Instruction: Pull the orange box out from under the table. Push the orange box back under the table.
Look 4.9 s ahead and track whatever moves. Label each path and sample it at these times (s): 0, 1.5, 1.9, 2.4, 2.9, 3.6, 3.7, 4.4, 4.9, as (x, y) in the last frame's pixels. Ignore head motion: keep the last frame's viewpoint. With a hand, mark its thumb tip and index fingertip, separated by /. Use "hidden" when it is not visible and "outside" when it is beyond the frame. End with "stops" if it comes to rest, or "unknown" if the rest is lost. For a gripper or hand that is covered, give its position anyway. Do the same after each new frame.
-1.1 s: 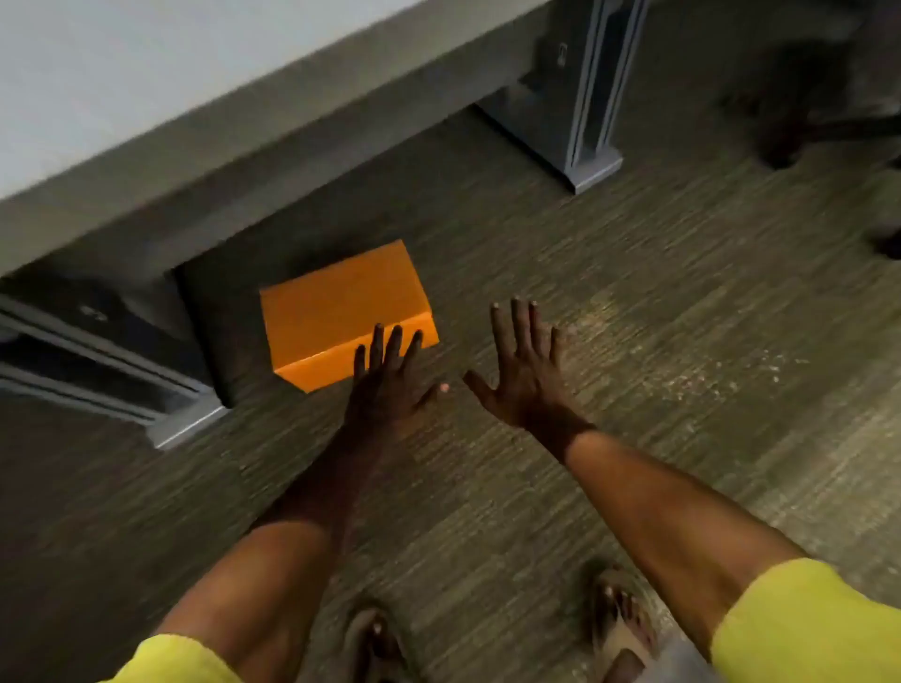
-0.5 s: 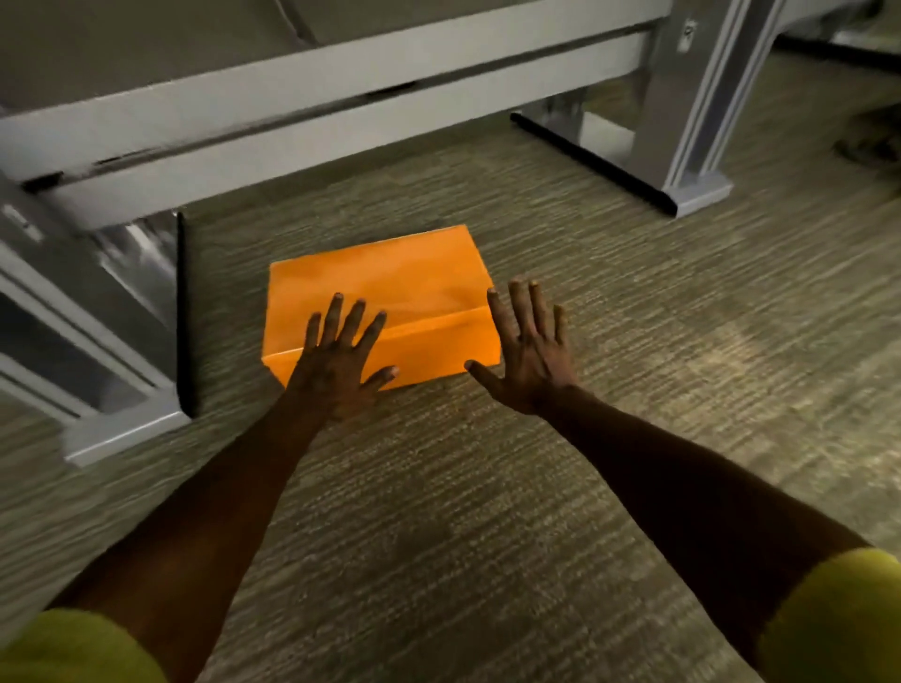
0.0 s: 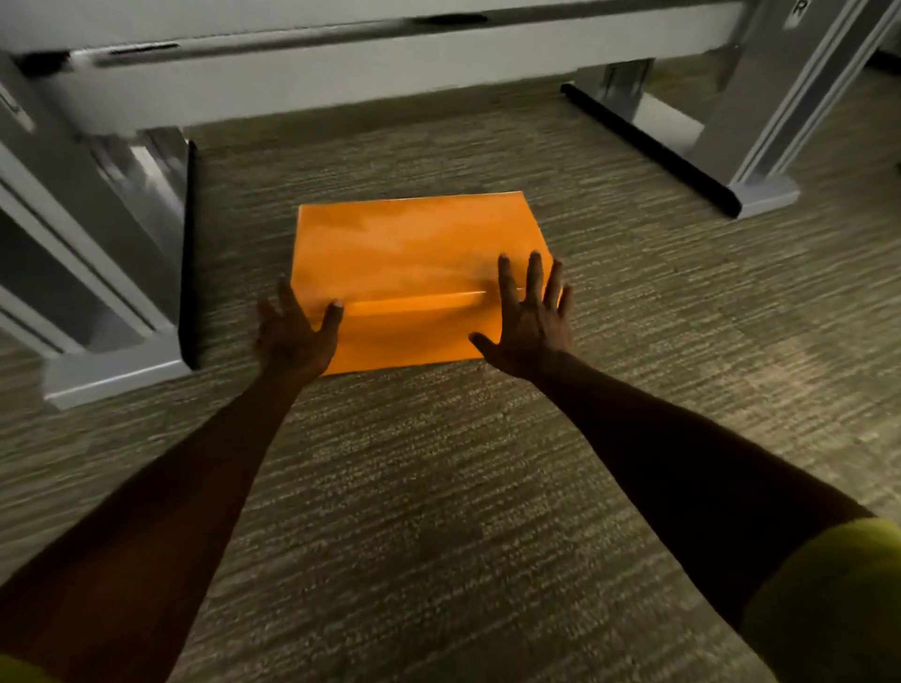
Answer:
orange cardboard box: (420, 280) (371, 276) (339, 279) (335, 286) (318, 301) (243, 328) (244, 328) (235, 325) (227, 325)
left hand: (338, 310)/(284, 291) (300, 353)/(287, 340) (266, 340)/(243, 287) (262, 320)/(241, 290) (237, 330)/(203, 308) (160, 368)/(121, 359) (158, 357)/(121, 356) (195, 374)/(154, 318) (192, 408)/(174, 336)
right hand: (471, 348)/(492, 265) (350, 380)/(337, 325) (325, 373)/(323, 305) (368, 315)/(403, 273) (355, 313)/(377, 293) (290, 332)/(328, 308) (285, 320)/(336, 297) (244, 354)/(280, 281) (223, 397)/(232, 324)

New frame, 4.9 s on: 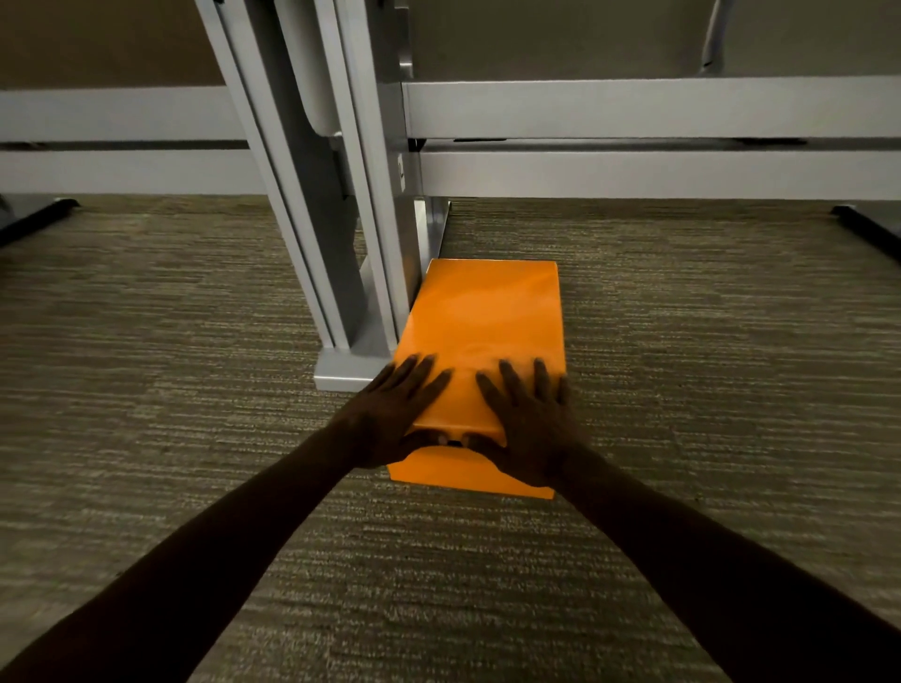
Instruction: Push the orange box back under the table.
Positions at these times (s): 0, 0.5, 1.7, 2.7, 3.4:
orange cardboard box: (479, 372) (484, 375) (490, 357) (485, 360) (493, 365)
left hand: (441, 439)/(443, 370) (436, 364)/(408, 350) (463, 388)/(437, 345) (454, 421)/(426, 357) (582, 460)/(557, 393)
right hand: (467, 439)/(484, 373) (518, 371)/(566, 359) (500, 395)/(521, 353) (489, 426)/(504, 364) (588, 455)/(625, 393)

